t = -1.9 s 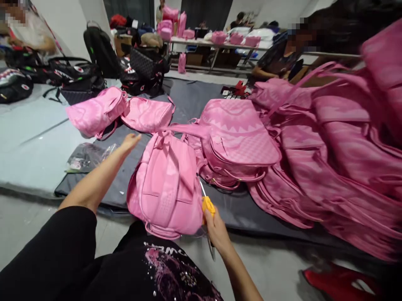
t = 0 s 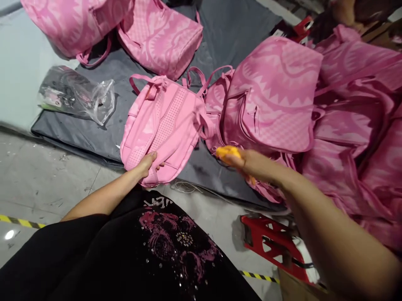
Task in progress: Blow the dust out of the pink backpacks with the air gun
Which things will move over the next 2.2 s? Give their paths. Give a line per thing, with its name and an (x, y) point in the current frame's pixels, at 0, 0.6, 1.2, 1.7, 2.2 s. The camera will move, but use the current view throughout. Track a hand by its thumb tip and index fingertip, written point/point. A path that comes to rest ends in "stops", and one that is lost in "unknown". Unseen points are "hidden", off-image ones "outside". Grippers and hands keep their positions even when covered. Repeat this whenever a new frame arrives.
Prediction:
yellow air gun: (230, 155) (189, 195) (172, 184) (183, 189) (184, 188)
pink patterned backpack: (162, 131) (167, 132) (168, 128) (169, 129) (168, 123)
left hand: (158, 154)/(162, 154) (135, 146)/(135, 147) (136, 142)/(140, 148) (133, 137)/(142, 146) (135, 136)/(144, 142)
right hand: (222, 156)/(223, 157) (186, 197)/(190, 198) (169, 187)/(173, 186) (181, 191)/(182, 191) (181, 189)/(183, 190)

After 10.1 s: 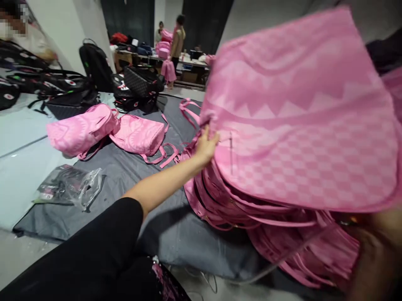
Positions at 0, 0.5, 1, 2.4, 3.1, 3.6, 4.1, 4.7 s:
yellow air gun: hidden hidden (193, 211) (152, 203) (175, 239) (161, 194) (133, 189) (153, 204)
pink patterned backpack: (301, 117) (247, 153) stops
pink patterned backpack: (139, 135) (139, 135) (146, 148) hidden (133, 210) (125, 213) (112, 216) (119, 218)
left hand: (216, 133)/(218, 133) (153, 154)/(144, 139) (156, 170)/(157, 165) unknown

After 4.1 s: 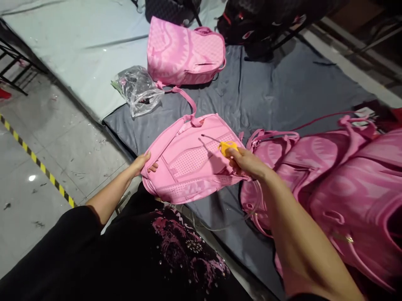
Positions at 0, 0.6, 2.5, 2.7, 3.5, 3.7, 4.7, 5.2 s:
yellow air gun: (228, 150) (236, 176) (263, 140) (259, 139) (270, 119) (276, 108) (274, 102) (260, 112)
pink patterned backpack: (192, 161) (190, 165) (197, 154) stops
left hand: (153, 149)/(158, 160) (172, 165)/(171, 152) (197, 124)/(204, 111) (186, 138)/(187, 129) (181, 143)/(184, 138) (218, 85)/(214, 82) (183, 151)/(189, 134) unknown
right hand: (212, 157)/(219, 166) (235, 174)/(230, 175) (275, 139)/(261, 135) (271, 137)/(258, 135) (280, 114)/(267, 117) (289, 106)/(274, 105) (282, 98)/(270, 100) (267, 105)/(256, 110)

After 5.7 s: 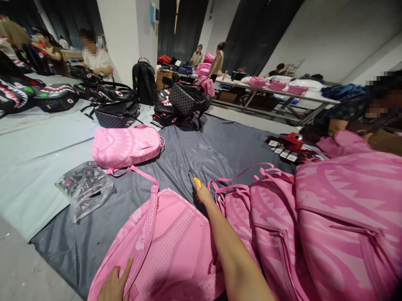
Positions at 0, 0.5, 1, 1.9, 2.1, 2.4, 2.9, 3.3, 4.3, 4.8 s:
yellow air gun: (197, 183) (195, 226) outside outside outside outside outside outside outside outside
pink patterned backpack: (160, 248) (160, 248) (160, 248) (156, 252) (156, 255) (158, 251) (161, 269) (162, 263) (174, 247) (172, 258)
left hand: (118, 286)/(130, 260) (127, 286)/(130, 259) (127, 292)/(128, 271) outside outside outside (104, 284)/(103, 292) (109, 277)/(115, 283) (127, 265)/(141, 286) outside

